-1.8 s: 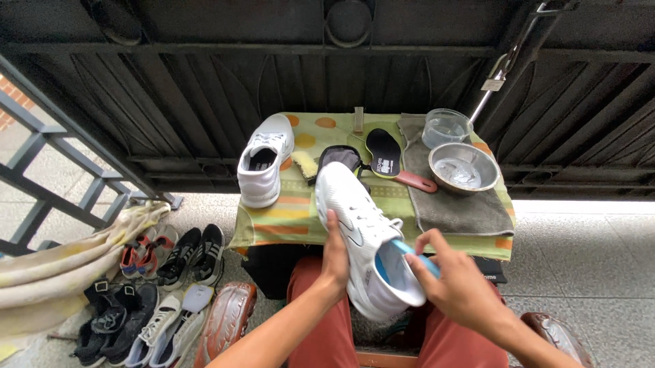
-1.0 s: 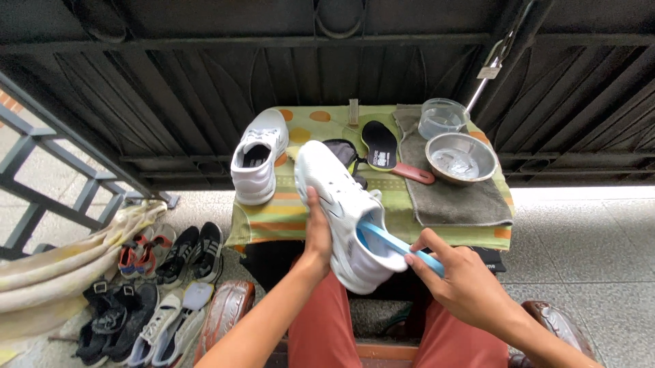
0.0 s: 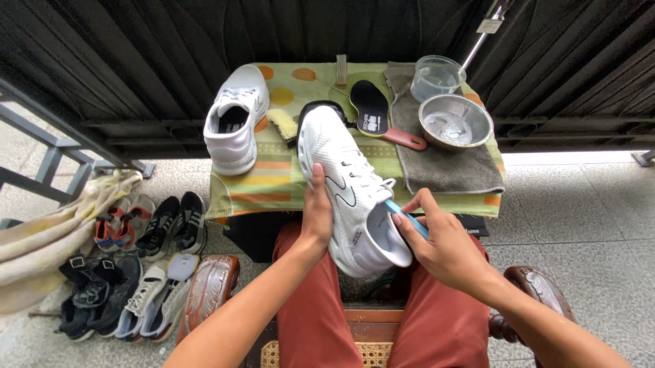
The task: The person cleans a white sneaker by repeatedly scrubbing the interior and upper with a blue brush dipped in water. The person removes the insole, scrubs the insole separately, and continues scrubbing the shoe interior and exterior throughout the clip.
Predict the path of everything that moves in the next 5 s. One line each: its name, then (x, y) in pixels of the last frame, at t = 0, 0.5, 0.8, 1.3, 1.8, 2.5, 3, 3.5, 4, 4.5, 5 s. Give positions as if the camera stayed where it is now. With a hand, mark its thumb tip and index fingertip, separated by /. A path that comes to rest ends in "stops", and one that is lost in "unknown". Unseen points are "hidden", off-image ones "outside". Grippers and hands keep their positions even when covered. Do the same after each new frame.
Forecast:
white sneaker: (349, 191) (332, 179) (343, 188) (335, 183) (357, 202) (358, 202) (347, 190) (320, 168) (355, 194) (354, 194) (330, 172)
blue scrub brush: (397, 211) (381, 204) (388, 210) (382, 205) (405, 212) (406, 209) (394, 207) (378, 205) (414, 211) (401, 204) (384, 205)
left hand: (316, 160)/(326, 159) (304, 145)/(345, 142) (320, 151)/(358, 153) (304, 145)/(338, 148) (339, 159)/(363, 163) (339, 162)/(345, 162) (326, 146)/(330, 148) (304, 125)/(323, 133) (334, 164)/(339, 166) (345, 152)/(348, 161) (326, 139)/(339, 139)

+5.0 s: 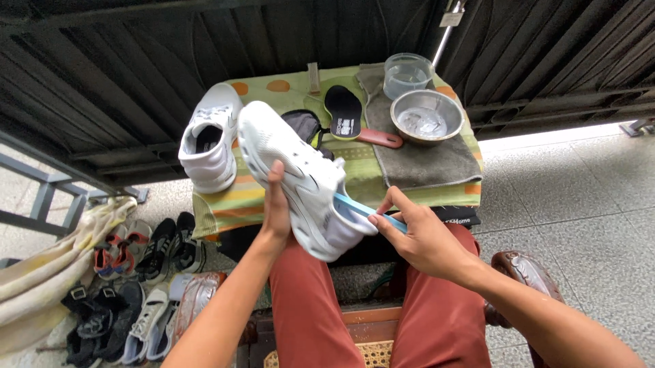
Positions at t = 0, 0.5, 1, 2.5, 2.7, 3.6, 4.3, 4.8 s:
white sneaker: (300, 182) (327, 191) (324, 192) (334, 201) (304, 181) (309, 184) (294, 176) (308, 183)
blue scrub brush: (360, 208) (380, 199) (375, 202) (385, 203) (365, 202) (361, 199) (357, 202) (365, 199)
left hand: (287, 151)/(308, 148) (313, 157)/(317, 159) (308, 159)/(313, 158) (314, 168)/(326, 168) (291, 147)/(317, 144) (294, 148)/(319, 146) (266, 140)/(291, 140) (302, 148)/(324, 142)
right hand: (377, 220)/(381, 216) (384, 204)/(388, 199) (383, 212)/(387, 208) (386, 208)/(392, 206) (390, 214)/(397, 210) (379, 211)/(397, 218) (377, 216)/(402, 223) (379, 214)/(396, 217)

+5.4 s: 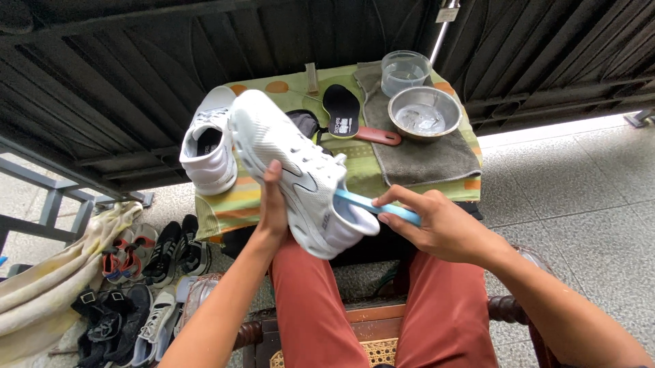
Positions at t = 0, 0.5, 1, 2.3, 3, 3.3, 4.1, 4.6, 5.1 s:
white sneaker: (297, 175) (291, 174) (328, 194) (321, 198) (317, 196) (328, 204) (330, 204) (302, 188) (284, 179)
blue scrub brush: (364, 202) (361, 200) (383, 202) (367, 209) (374, 206) (384, 207) (383, 210) (355, 211) (344, 204)
left hand: (266, 142)/(300, 136) (262, 150)/(302, 141) (299, 171)/(322, 163) (303, 168)/(323, 163) (293, 170)/(304, 162) (304, 176)/(317, 168) (308, 172)/(319, 167) (279, 160)/(304, 155) (255, 149)/(296, 142)
right hand: (386, 218)/(380, 214) (382, 213)/(376, 208) (379, 206)/(372, 200) (368, 220)/(372, 213) (371, 212)/(378, 208) (375, 210)/(380, 205) (367, 211)/(375, 206) (369, 232)/(375, 226) (371, 225)/(381, 226)

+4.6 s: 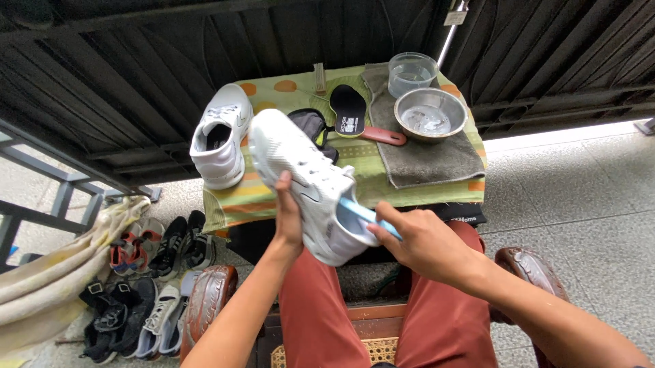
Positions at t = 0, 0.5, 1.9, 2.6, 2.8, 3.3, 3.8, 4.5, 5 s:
white sneaker: (309, 187) (292, 178) (324, 197) (325, 196) (305, 188) (331, 202) (325, 202) (303, 181) (335, 201)
blue scrub brush: (361, 211) (350, 204) (371, 209) (374, 210) (358, 207) (382, 209) (370, 206) (355, 205) (384, 206)
left hand: (289, 159)/(312, 154) (266, 148)/(305, 142) (303, 163)/(332, 165) (297, 160)/(328, 159) (276, 153)/(315, 151) (304, 167)/(321, 168) (303, 164)/(330, 164) (271, 150)/(304, 143) (316, 156)/(342, 163)
right hand: (374, 232)/(380, 227) (377, 225)/(386, 226) (366, 215)/(372, 210) (375, 219)/(378, 212) (371, 223)/(376, 215) (378, 215)/(385, 210) (374, 220)/(380, 213) (373, 221)/(379, 216) (383, 213)/(388, 208)

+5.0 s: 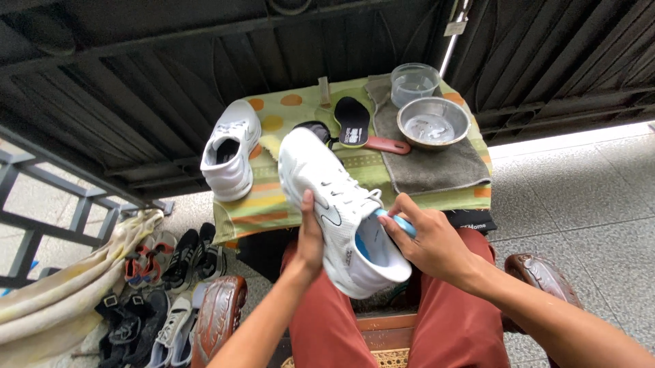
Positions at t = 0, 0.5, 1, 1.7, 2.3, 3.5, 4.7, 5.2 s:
white sneaker: (339, 214) (332, 209) (324, 201) (329, 208) (282, 186) (283, 188) (273, 180) (260, 179)
blue scrub brush: (389, 217) (381, 215) (376, 212) (376, 212) (354, 217) (346, 209) (353, 218) (352, 190)
left hand: (318, 171)/(346, 175) (304, 175)/(313, 173) (299, 172)/(310, 165) (312, 178)/(331, 174) (251, 164)/(286, 152) (249, 176)/(286, 156) (245, 156)/(267, 149) (221, 169)/(249, 153)
right hand: (388, 223)/(392, 219) (383, 223)/(391, 219) (376, 219)/(383, 217) (384, 215)/(387, 217) (379, 224)/(383, 222) (379, 215)/(382, 225) (378, 229)/(381, 225) (395, 198)/(395, 197)

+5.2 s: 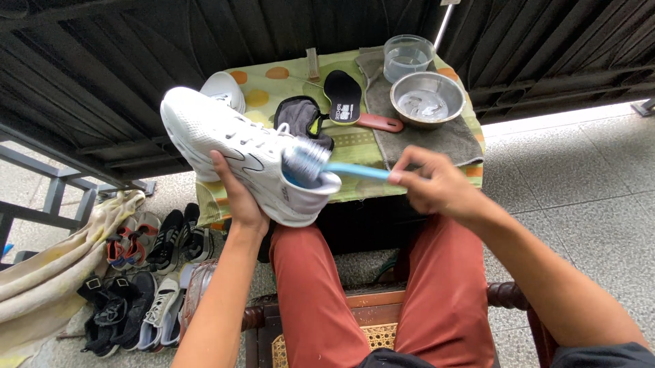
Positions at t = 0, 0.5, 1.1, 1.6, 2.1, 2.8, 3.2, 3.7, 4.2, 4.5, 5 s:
white sneaker: (249, 157) (277, 165) (279, 167) (273, 167) (263, 166) (272, 166) (281, 172) (278, 173) (317, 193) (292, 174) (292, 180)
blue scrub brush: (348, 169) (443, 102) (434, 104) (429, 103) (469, 65) (387, 168) (330, 182) (333, 185) (368, 185) (343, 188) (350, 191)
left hand: (205, 145)/(236, 128) (237, 143)/(288, 134) (234, 145)/(288, 141) (231, 161)/(272, 133) (224, 162)/(274, 132) (226, 161)/(272, 131) (242, 157)/(293, 134) (238, 160)/(285, 137) (285, 165)/(308, 165) (254, 155)/(298, 141) (250, 160)/(301, 146)
right hand: (392, 177)/(392, 176) (461, 126)/(472, 112) (459, 124)/(452, 114) (448, 112)/(449, 108) (506, 69)/(494, 73) (431, 175)/(415, 164) (344, 199)/(352, 193) (352, 196)/(365, 193) (356, 184)/(365, 177) (350, 199)/(346, 181) (354, 198)/(355, 192)

